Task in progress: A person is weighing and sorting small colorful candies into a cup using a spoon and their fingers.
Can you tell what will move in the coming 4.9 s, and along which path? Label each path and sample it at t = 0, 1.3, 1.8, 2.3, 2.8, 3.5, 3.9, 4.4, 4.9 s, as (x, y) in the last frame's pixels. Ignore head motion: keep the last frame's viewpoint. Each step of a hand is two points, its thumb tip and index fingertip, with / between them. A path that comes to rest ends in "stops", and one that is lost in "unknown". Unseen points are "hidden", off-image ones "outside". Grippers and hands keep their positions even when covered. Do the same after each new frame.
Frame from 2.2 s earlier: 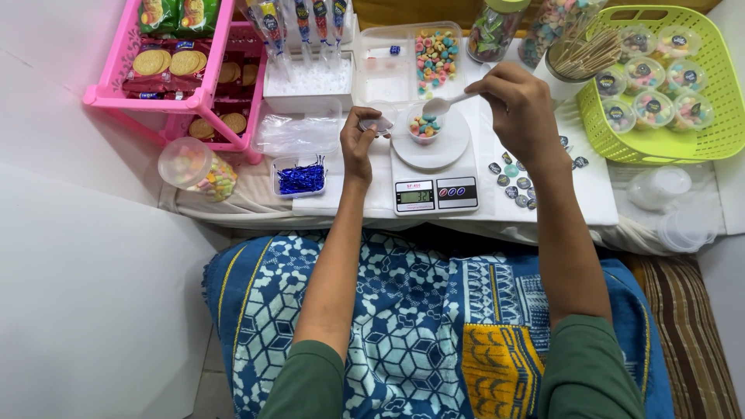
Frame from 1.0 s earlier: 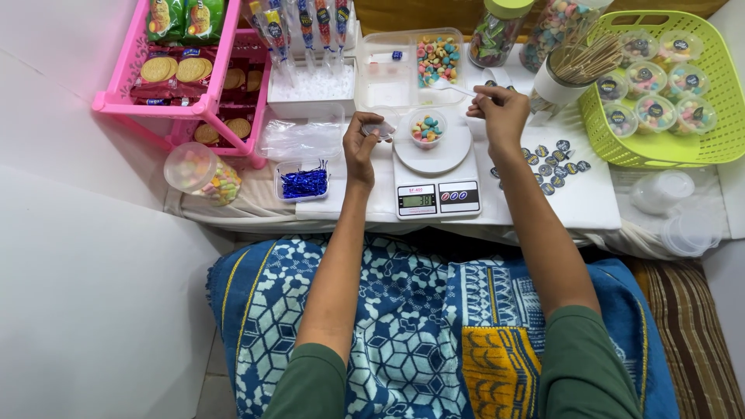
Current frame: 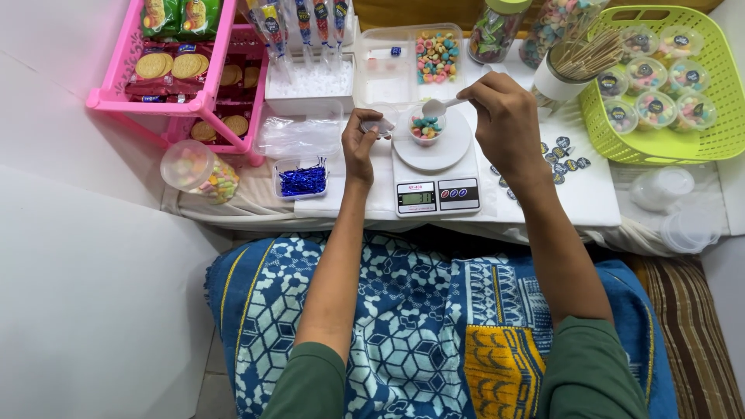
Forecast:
white plastic spoon: (449, 104) (451, 86) (452, 81) (466, 93) (459, 107) (458, 106) (455, 109) (455, 110) (458, 101)
right hand: (470, 95)/(462, 96) (463, 96)/(458, 83) (482, 93)/(474, 82) (510, 83)/(498, 80) (478, 100)/(473, 101) (479, 105)/(472, 104) (478, 105)/(470, 108) (477, 106)/(471, 106) (489, 97)/(480, 94)

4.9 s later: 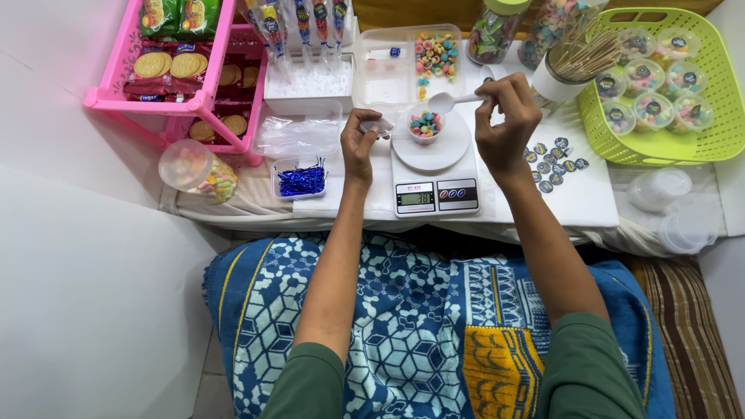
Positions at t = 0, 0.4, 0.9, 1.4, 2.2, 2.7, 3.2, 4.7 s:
white plastic spoon: (458, 100) (455, 105) (448, 105) (472, 69) (450, 96) (452, 83) (465, 81) (451, 101)
right hand: (488, 97)/(480, 94) (482, 101)/(474, 100) (478, 97)/(469, 97) (496, 84)/(489, 68) (465, 99)/(457, 89) (472, 94)/(471, 81) (503, 85)/(493, 76) (480, 97)/(468, 90)

